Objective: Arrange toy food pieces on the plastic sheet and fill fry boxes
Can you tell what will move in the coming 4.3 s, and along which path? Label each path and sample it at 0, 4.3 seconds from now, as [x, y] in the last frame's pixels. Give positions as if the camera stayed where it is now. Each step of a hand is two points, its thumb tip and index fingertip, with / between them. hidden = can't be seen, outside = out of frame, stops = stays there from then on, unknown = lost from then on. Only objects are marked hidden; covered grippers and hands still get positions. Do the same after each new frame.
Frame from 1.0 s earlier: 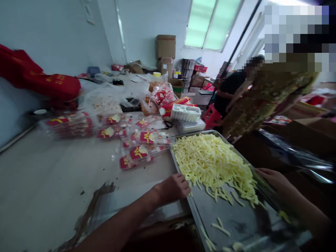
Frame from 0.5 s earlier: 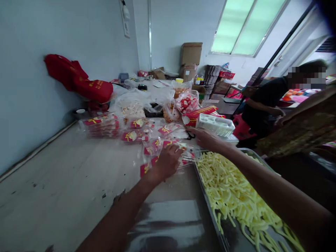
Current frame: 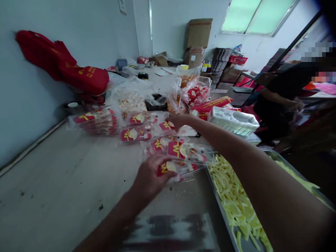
packaged toy food set: [173, 127] [164, 149]
left hand: [175, 173]/[172, 160] [144, 226]/[142, 218]
right hand: [173, 126]/[170, 120] [172, 157]/[164, 141]

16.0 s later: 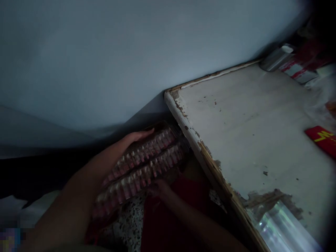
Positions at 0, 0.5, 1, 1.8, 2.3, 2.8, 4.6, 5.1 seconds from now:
stack of clear plastic sleeves: [286, 231] [286, 231] [286, 231] outside outside outside stops
stack of clear blister trays: hidden hidden hidden hidden hidden hidden [259, 144] [288, 150]
right hand: [152, 181]/[152, 177] [176, 183]/[170, 184] unknown

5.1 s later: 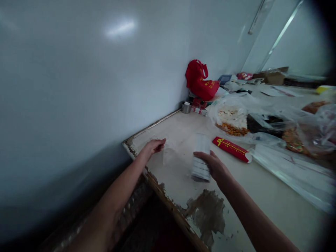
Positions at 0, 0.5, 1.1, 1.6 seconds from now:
stack of clear blister trays: [201, 160] [205, 177] [242, 189] [256, 194]
clear blister tray: hidden [201, 157] [170, 156] hidden
left hand: [167, 137]/[161, 141] [202, 162]/[197, 166] [184, 154]/[178, 153] [225, 168]/[212, 170]
right hand: [195, 153]/[198, 150] [197, 169]/[210, 152] [234, 182]/[236, 176] [255, 192]/[252, 185]

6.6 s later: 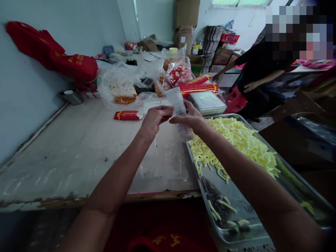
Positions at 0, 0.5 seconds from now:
stack of clear blister trays: [181, 115] [177, 107]
clear blister tray: [175, 102] [138, 109]
left hand: [177, 108]/[174, 109] [122, 105]/[120, 108]
right hand: [172, 120]/[176, 105] [179, 122]/[174, 105]

